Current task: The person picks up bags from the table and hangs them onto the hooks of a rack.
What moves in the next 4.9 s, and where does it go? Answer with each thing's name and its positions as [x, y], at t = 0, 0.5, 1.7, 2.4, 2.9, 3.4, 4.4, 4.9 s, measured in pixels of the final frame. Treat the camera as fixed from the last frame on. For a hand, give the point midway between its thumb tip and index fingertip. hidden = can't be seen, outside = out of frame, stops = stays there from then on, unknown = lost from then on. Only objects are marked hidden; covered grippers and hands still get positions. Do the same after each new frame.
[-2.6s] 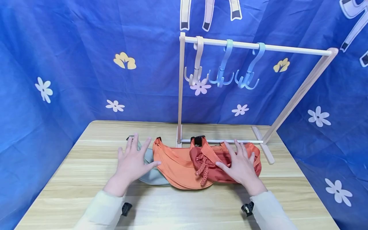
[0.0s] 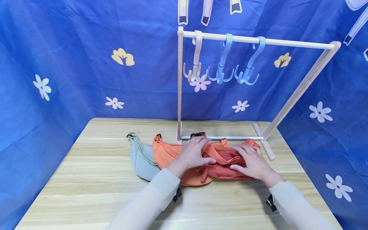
dark red waist bag: [225, 161] [226, 161] [226, 162] [226, 163] [228, 163] [229, 164] [234, 165] [234, 164]
left hand: [203, 150] [212, 152] [211, 159] [215, 159] [213, 152] [213, 144] [220, 125] [222, 119]
right hand: [222, 158] [224, 158] [229, 160] [234, 157] [236, 152] [238, 144] [242, 125] [243, 116]

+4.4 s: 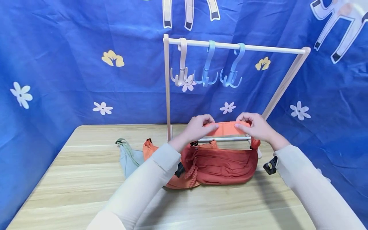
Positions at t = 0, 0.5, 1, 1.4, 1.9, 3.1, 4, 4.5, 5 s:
dark red waist bag: [221, 164] [221, 163] [226, 160] [232, 150] [231, 140] [224, 136] [225, 139] stops
left hand: [207, 126] [209, 120] [214, 110] [217, 100] [218, 87] [210, 76] [214, 83] [213, 89] [207, 97]
right hand: [227, 125] [228, 117] [232, 105] [236, 93] [236, 79] [226, 68] [230, 75] [234, 79] [236, 90]

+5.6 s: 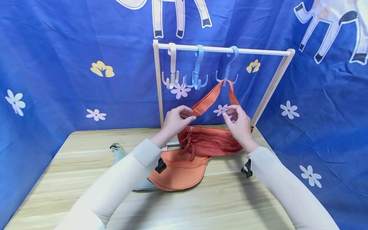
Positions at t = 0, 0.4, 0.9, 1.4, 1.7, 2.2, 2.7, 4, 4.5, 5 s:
orange crescent bag: [177, 170] [177, 170] [177, 170] [177, 170] [177, 170] [177, 170] [169, 172] [161, 182] [155, 192] [150, 197]
left hand: [184, 115] [173, 126] [166, 139] [164, 152] [164, 156] [165, 163] [164, 166] [159, 163] [153, 158] [150, 150]
right hand: [216, 111] [209, 122] [199, 138] [191, 154] [186, 160] [182, 163] [180, 166] [178, 164] [173, 161] [171, 152]

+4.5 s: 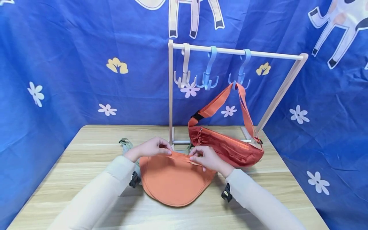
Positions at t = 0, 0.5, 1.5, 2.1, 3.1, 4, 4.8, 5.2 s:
orange crescent bag: [175, 180] [175, 179] [179, 175] [193, 162] [205, 145] [207, 150] [204, 154] [204, 154]
left hand: [161, 154] [159, 146] [168, 119] [178, 102] [189, 79] [193, 85] [189, 96] [178, 105]
right hand: [180, 158] [179, 150] [191, 122] [201, 101] [209, 75] [211, 83] [216, 93] [217, 99]

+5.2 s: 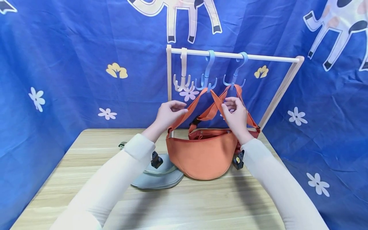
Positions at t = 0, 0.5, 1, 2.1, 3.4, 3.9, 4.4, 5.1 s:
gray-green crescent bag: [158, 172] [158, 172] [158, 172] [158, 172] [158, 172] [158, 172] [148, 171] [148, 172]
left hand: [177, 107] [164, 119] [154, 129] [140, 150] [137, 164] [136, 167] [136, 168] [133, 169]
right hand: [215, 101] [208, 112] [197, 124] [169, 149] [146, 165] [146, 166] [148, 167] [149, 170]

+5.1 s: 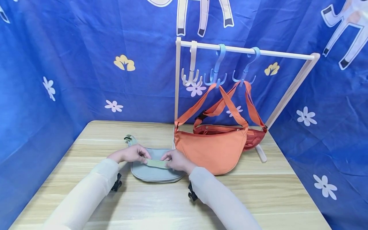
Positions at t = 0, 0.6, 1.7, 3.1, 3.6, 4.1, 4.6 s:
gray-green crescent bag: [156, 167] [150, 175] [133, 185] [121, 195] [133, 187] [145, 181] [159, 172]
left hand: [138, 162] [129, 163] [116, 156] [118, 126] [126, 118] [139, 110] [150, 100]
right hand: [153, 164] [142, 166] [129, 163] [136, 130] [146, 120] [158, 112] [168, 101]

